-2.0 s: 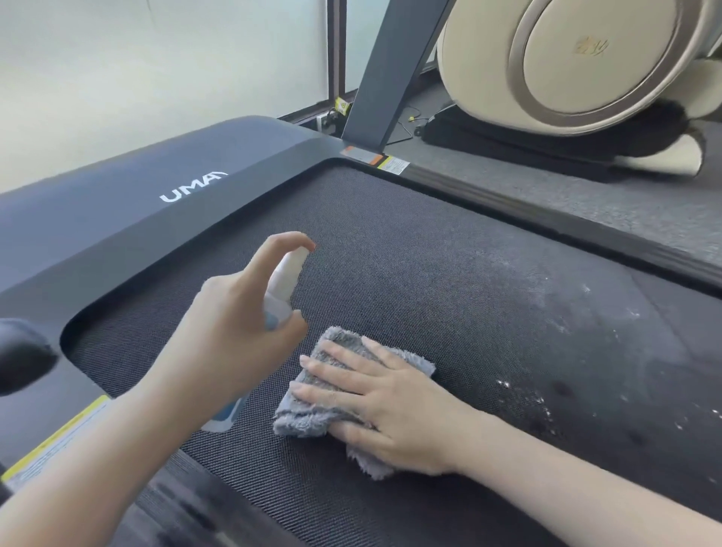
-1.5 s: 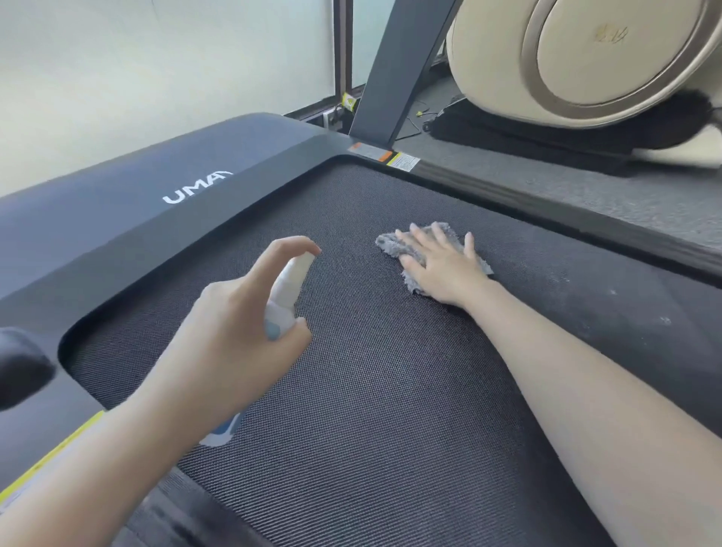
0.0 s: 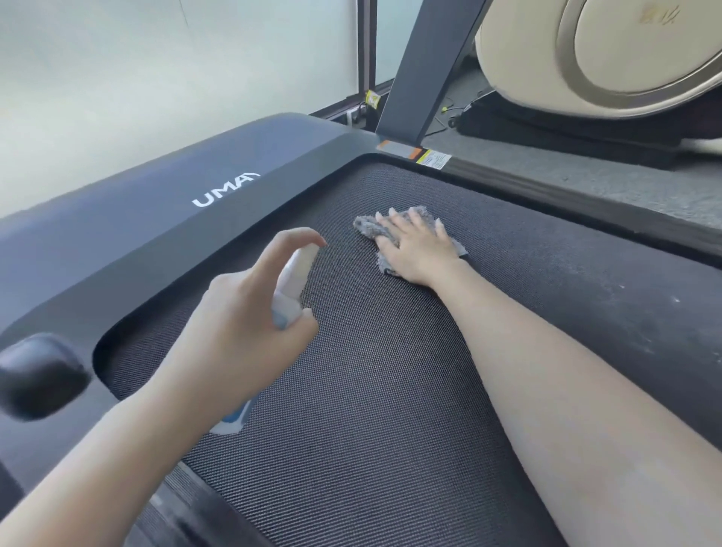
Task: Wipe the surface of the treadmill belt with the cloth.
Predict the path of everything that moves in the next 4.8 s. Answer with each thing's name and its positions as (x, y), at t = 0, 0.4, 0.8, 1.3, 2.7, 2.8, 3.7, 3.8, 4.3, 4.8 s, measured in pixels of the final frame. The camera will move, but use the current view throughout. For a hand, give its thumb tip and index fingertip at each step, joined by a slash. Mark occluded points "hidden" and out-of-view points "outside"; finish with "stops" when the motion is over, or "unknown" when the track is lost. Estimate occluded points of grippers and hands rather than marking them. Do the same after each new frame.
small white and blue spray bottle: (279, 317) (291, 320) (284, 341) (289, 345) (459, 410) (496, 436) outside (498, 525) (605, 347) (640, 247)
gray fluffy cloth: (406, 239) (408, 274) (418, 332) (413, 319) outside outside outside outside outside outside
left hand: (307, 308)/(325, 243) (319, 310)/(339, 240) (319, 329)/(342, 246) (323, 334)/(345, 251) (496, 395)/(567, 308) (528, 418)/(620, 317) (519, 540)/(557, 456) (520, 517)/(547, 437) (621, 338)/(643, 282) (636, 247)/(659, 202)
right hand: (380, 236)/(379, 212) (381, 281)/(369, 252) (396, 345)/(372, 309) (372, 335)/(366, 285) outside outside outside outside outside outside

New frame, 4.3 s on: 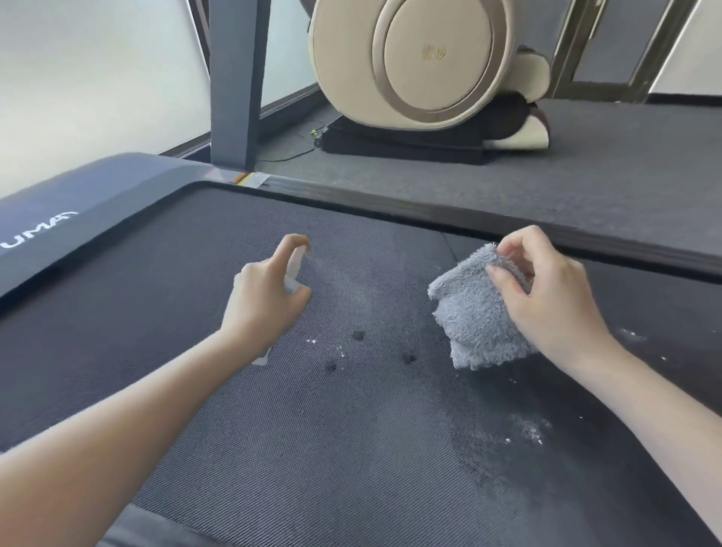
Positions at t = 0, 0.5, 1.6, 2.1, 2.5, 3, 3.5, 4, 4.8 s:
small white and blue spray bottle: (288, 289) (342, 225) (194, 346) (164, 340) (187, 328) (204, 326) (227, 311) (228, 320) (210, 323)
gray fluffy cloth: (479, 308) (472, 285) (400, 321) (356, 363) (355, 355) (356, 313) (279, 418) (389, 293) (254, 462)
left hand: (296, 281)/(302, 245) (337, 225)/(346, 195) (215, 337)/(229, 287) (192, 325)/(192, 272) (214, 315)/(212, 263) (223, 316)/(226, 264) (244, 300)/(247, 252) (242, 311)/(247, 261) (230, 311)/(233, 260)
right hand: (488, 266)/(498, 258) (479, 243)/(489, 234) (395, 273)/(403, 265) (352, 313)/(355, 305) (318, 393)/(333, 323) (323, 313)/(319, 286) (258, 442)/(237, 401) (363, 294)/(363, 269) (249, 506)/(206, 467)

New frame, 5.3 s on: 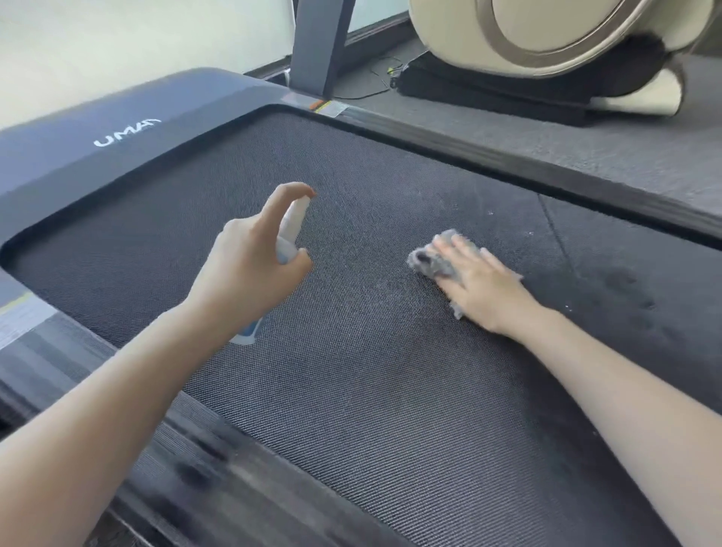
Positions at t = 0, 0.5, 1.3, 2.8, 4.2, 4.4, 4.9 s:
small white and blue spray bottle: (281, 255) (270, 237) (302, 219) (333, 218) (370, 240) (368, 268) (411, 402)
gray fluffy cloth: (459, 268) (316, 391) (319, 380) (484, 192) (465, 435) (561, 447) (678, 460)
left hand: (302, 248)/(312, 193) (291, 232)/(301, 179) (322, 211)/(330, 159) (353, 214)/(362, 166) (386, 235)/(406, 183) (387, 262)/(405, 210) (435, 384)/(467, 327)
right hand: (436, 271)/(433, 236) (308, 424)/(270, 382) (303, 378)/(284, 351) (467, 187)/(479, 167) (469, 483)/(421, 407) (538, 486)/(508, 407) (639, 467)/(624, 406)

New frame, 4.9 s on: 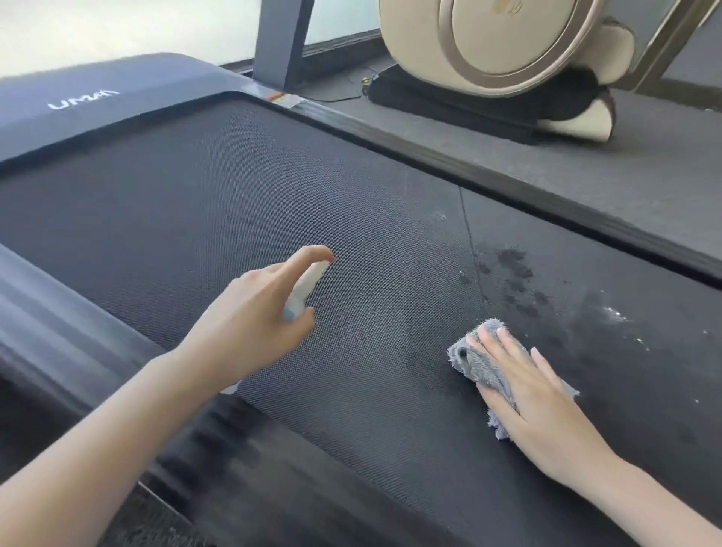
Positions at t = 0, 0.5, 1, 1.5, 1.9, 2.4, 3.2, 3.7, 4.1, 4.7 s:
small white and blue spray bottle: (289, 314) (265, 340) (302, 293) (348, 232) (417, 193) (442, 178) (391, 200) (378, 201) (368, 198) (317, 207)
gray fluffy cloth: (501, 372) (534, 388) (534, 385) (530, 381) (528, 374) (522, 367) (465, 361) (503, 229) (500, 222) (373, 277)
left hand: (314, 304)/(336, 254) (278, 330)/(304, 282) (314, 285)/(329, 236) (353, 223)/(370, 182) (419, 195)/(434, 159) (444, 178)/(454, 150) (398, 203)/(416, 169) (394, 202)/(411, 163) (389, 200)/(399, 153) (337, 208)/(344, 142)
right hand: (477, 382)/(468, 332) (506, 391)/(497, 339) (505, 389)/(505, 335) (505, 394)/(494, 341) (507, 377)/(494, 332) (501, 374)/(500, 338) (458, 371)/(432, 339) (491, 218)/(494, 199) (483, 210)/(498, 193) (356, 283)/(340, 250)

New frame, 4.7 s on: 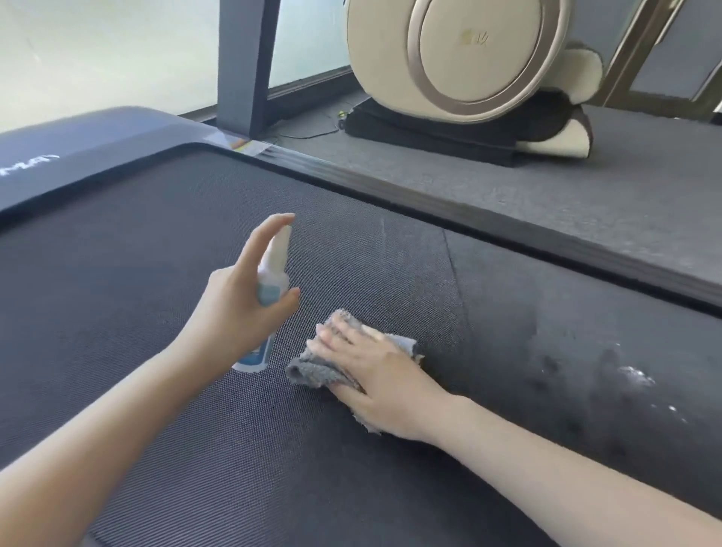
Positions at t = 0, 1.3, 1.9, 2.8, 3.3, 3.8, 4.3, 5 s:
small white and blue spray bottle: (269, 292) (258, 361) (231, 347) (309, 355) (324, 363) (331, 367) (328, 371) (318, 356)
gray fluffy cloth: (347, 363) (469, 346) outside outside (538, 492) (585, 452) (529, 505) outside
left hand: (296, 287)/(295, 213) (297, 349)/(286, 253) (275, 340)/(246, 237) (343, 346)/(337, 250) (360, 352)/(357, 257) (370, 358)/(368, 261) (368, 365)/(358, 259) (342, 347)/(324, 256)
right hand: (326, 374)/(306, 332) (445, 340)/(448, 300) outside/(327, 522) outside/(351, 515) (508, 494)/(504, 414) (541, 421)/(532, 370) (476, 481)/(447, 427) outside/(322, 525)

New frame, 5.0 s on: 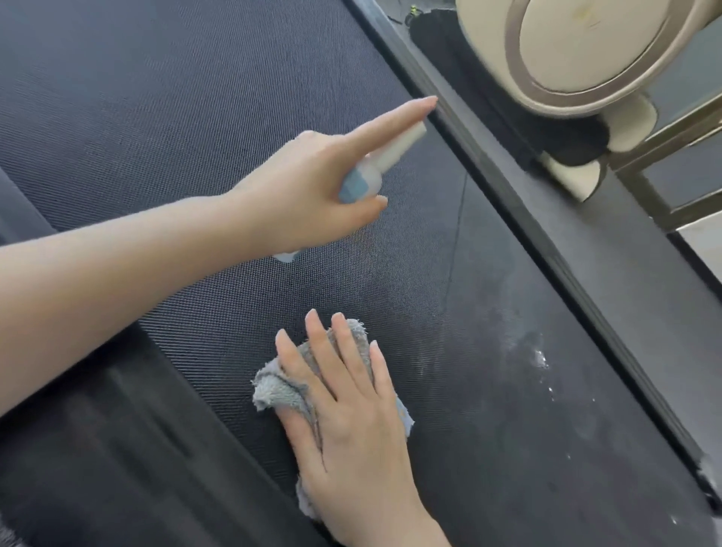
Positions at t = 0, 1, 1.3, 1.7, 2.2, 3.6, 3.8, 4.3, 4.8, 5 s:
small white and blue spray bottle: (354, 186) (330, 181) (326, 175) (336, 148) (335, 125) (333, 129) (328, 134) (343, 147) stops
gray fluffy cloth: (327, 400) (425, 326) (317, 360) (329, 347) (389, 237) (319, 353) (325, 350) (410, 285) (498, 243) (501, 244)
left hand: (382, 191)/(425, 86) (354, 192)/(406, 106) (356, 188)/(404, 104) (365, 162)/(410, 75) (369, 139)/(411, 52) (362, 151)/(411, 60) (360, 157)/(408, 77) (370, 169)/(425, 88) (385, 172)/(427, 90) (383, 173)/(427, 85)
right hand: (283, 394)/(282, 329) (395, 296)/(393, 260) (272, 362)/(259, 305) (293, 335)/(279, 286) (369, 213)/(364, 180) (285, 373)/(263, 323) (291, 361)/(271, 316) (390, 274)/(392, 234) (491, 245)/(489, 220) (497, 238)/(497, 222)

